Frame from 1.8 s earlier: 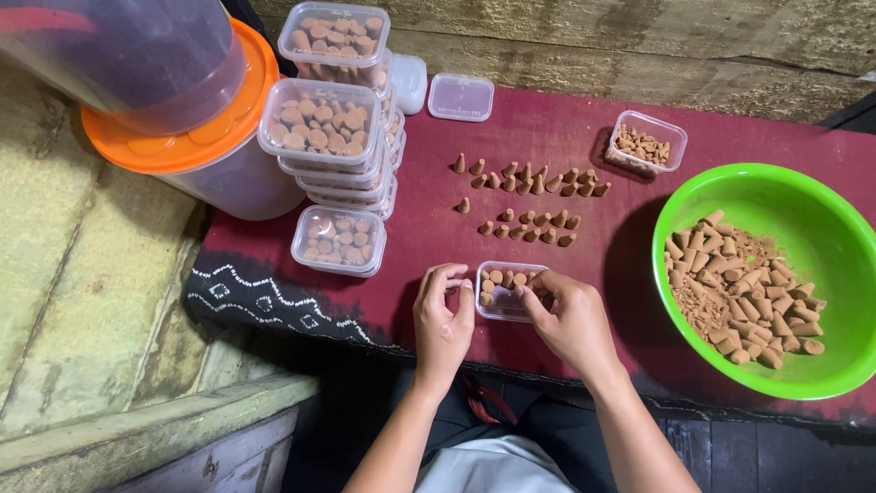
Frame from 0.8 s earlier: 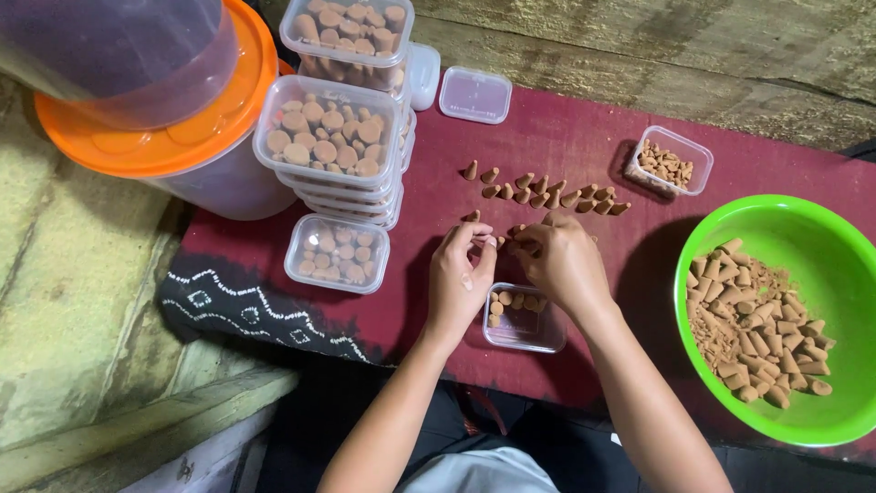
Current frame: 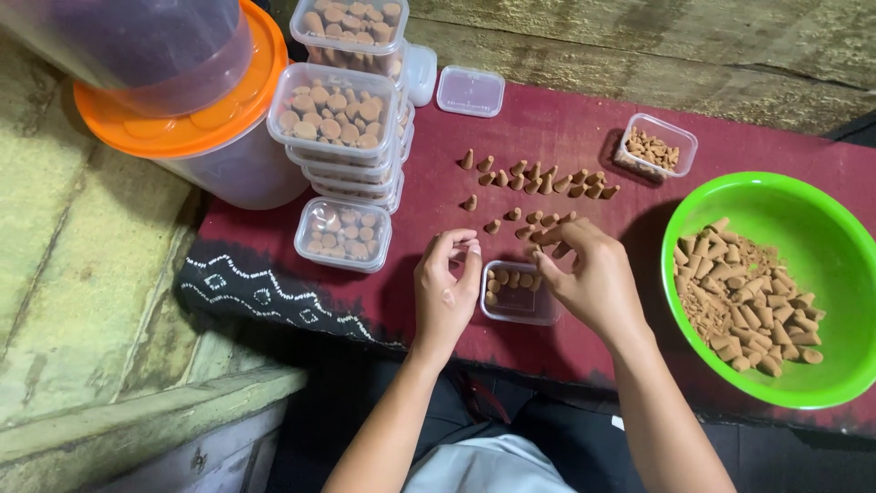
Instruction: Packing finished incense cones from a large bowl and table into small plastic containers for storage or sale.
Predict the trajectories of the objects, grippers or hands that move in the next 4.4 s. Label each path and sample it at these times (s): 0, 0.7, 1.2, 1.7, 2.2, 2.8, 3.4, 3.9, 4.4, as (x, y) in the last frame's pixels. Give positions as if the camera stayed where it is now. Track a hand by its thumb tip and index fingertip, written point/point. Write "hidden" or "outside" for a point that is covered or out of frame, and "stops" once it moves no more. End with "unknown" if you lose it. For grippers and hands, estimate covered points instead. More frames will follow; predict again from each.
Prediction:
brown incense cone: (535, 238) (518, 291) (512, 289) (503, 296) stops
left hand: (473, 248)/(474, 237) (463, 290)/(466, 277) (456, 290)/(459, 278) (472, 292)/(471, 282) (480, 297)/(478, 288) (480, 297)/(478, 288) (480, 297)/(476, 289) (479, 296)/(480, 291) (471, 293)/(475, 290)
right hand: (536, 258)/(536, 245) (522, 306)/(516, 284) (518, 308)/(512, 289) (507, 315)/(503, 304) stops

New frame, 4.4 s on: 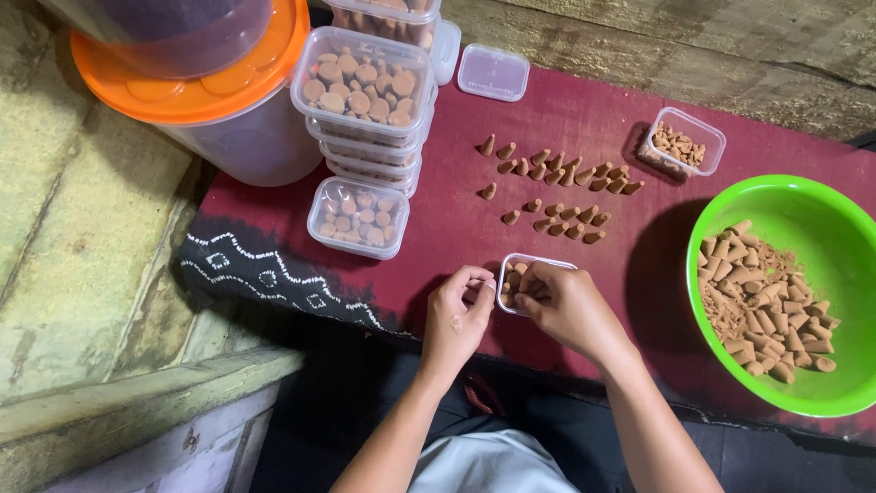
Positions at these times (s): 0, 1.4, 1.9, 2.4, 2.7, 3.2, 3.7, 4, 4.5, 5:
brown incense cone: (487, 144) (487, 144) (487, 144) (487, 144) (487, 144) (484, 146) (534, 192) (551, 264) (536, 292) (521, 286)
left hand: (488, 283)/(491, 280) (478, 278)/(481, 270) (489, 241)/(489, 229) (480, 185)/(477, 168) (475, 154)/(474, 142) (469, 160)/(469, 147) (490, 212)/(494, 196) (494, 261)/(498, 245) (484, 285)/(487, 270) (485, 283)/(488, 269)
right hand: (521, 304)/(521, 295) (531, 301)/(528, 287) (546, 262)/(542, 258) (531, 191)/(537, 186) (513, 156)/(516, 142) (494, 146)/(492, 140) (538, 202)/(537, 185) (568, 268)/(559, 253) (544, 297)/(541, 286) (532, 291)/(529, 284)

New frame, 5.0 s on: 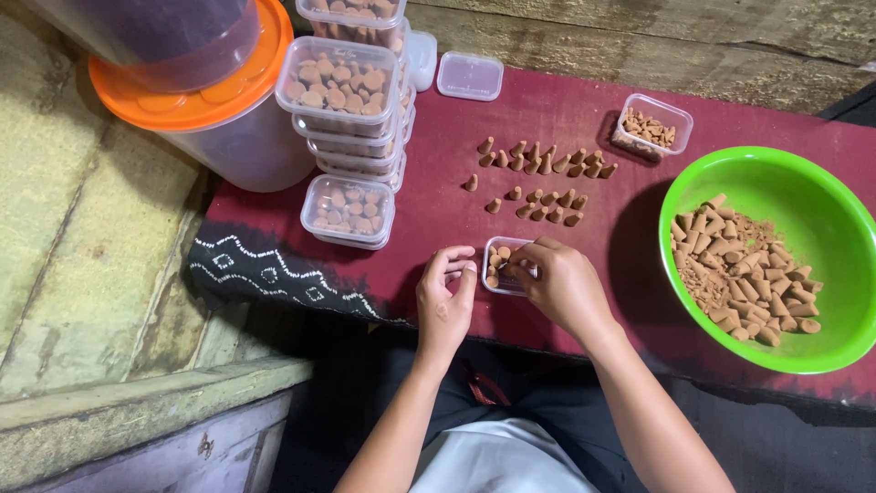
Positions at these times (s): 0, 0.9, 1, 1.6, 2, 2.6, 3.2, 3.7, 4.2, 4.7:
brown incense cone: (493, 205) (493, 205) (493, 205) (493, 205) (493, 205) (493, 205) (493, 205) (493, 206) (522, 220) (556, 298)
left hand: (470, 266)/(472, 252) (466, 263)/(469, 250) (467, 263)/(470, 250) (468, 262)/(471, 249) (473, 259)/(475, 246) (470, 248)/(473, 235) (475, 209)/(476, 197) (469, 196)/(475, 200) (479, 224)/(485, 215) (543, 299)/(544, 285)
right hand: (518, 273)/(514, 267) (515, 272)/(513, 264) (516, 271)/(514, 263) (520, 271)/(520, 261) (524, 269)/(525, 261) (529, 263)/(528, 251) (522, 213)/(521, 203) (505, 213)/(503, 201) (529, 225)/(527, 214) (561, 310)/(563, 297)

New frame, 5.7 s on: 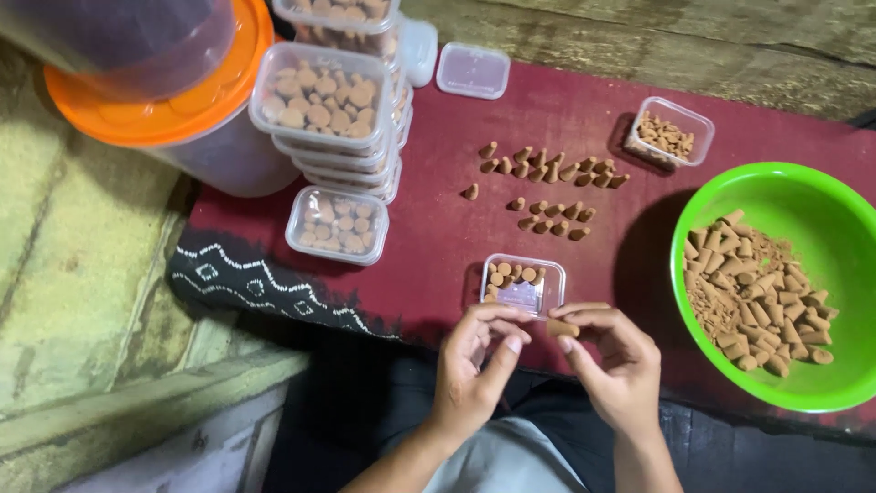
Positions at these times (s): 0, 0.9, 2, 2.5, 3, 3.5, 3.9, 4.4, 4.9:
brown incense cone: (563, 329) (513, 279) (513, 281) (513, 281) (522, 282) stops
left hand: (517, 337)/(522, 316) (450, 272)/(465, 273) (445, 276)/(459, 274) (448, 277)/(461, 277) (462, 287)/(469, 280) (488, 292)/(493, 304) (488, 236)/(486, 224) (484, 167)/(480, 152) (486, 165)/(484, 151)
right hand: (561, 338)/(563, 323) (531, 293)/(518, 279) (519, 289)/(518, 283) (521, 291)/(521, 279) (541, 296)/(545, 291) (560, 308)/(561, 305) (550, 247)/(555, 241) (512, 167)/(515, 159) (510, 170)/(513, 162)

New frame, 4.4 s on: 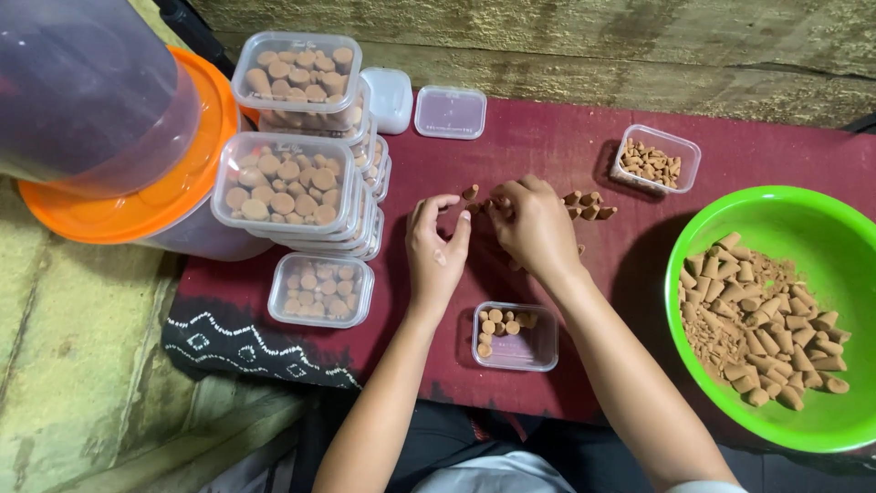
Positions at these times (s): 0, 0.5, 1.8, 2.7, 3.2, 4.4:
brown incense cone: (489, 207) (489, 200) (557, 459) (553, 443) (561, 438) (523, 338)
left hand: (463, 216)/(457, 203) (463, 217)/(459, 204) (545, 483)/(544, 457) (542, 459)/(541, 442) (548, 453)/(547, 431) (447, 356)/(456, 348)
right hand: (493, 210)/(496, 201) (491, 212)/(494, 203) (571, 470)/(573, 454) (573, 460)/(576, 453) (570, 451)/(575, 436) (532, 347)/(529, 333)

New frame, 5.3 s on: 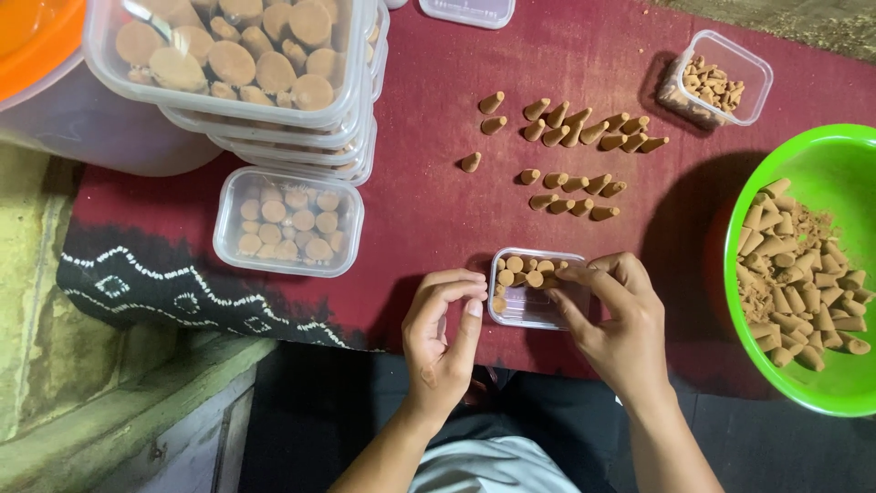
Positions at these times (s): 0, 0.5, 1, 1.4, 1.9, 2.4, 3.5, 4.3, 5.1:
brown incense cone: (528, 177) (528, 177) (528, 177) (528, 177) (532, 173) (614, 292) (615, 451) (597, 462) (610, 451)
left hand: (474, 301)/(486, 292) (485, 311)/(490, 298) (506, 257)/(508, 257) (514, 189)/(517, 174) (510, 187)/(514, 173) (540, 291)/(552, 272) (602, 477)/(605, 449) outside/(579, 470) (598, 475)/(595, 456)
right hand: (553, 290)/(560, 270) (567, 295)/(574, 283) (568, 264)/(575, 263) (547, 189)/(555, 171) (531, 185)/(539, 170) (616, 302)/(627, 283) (610, 450)/(620, 436) (598, 460)/(607, 446) (610, 451)/(618, 436)

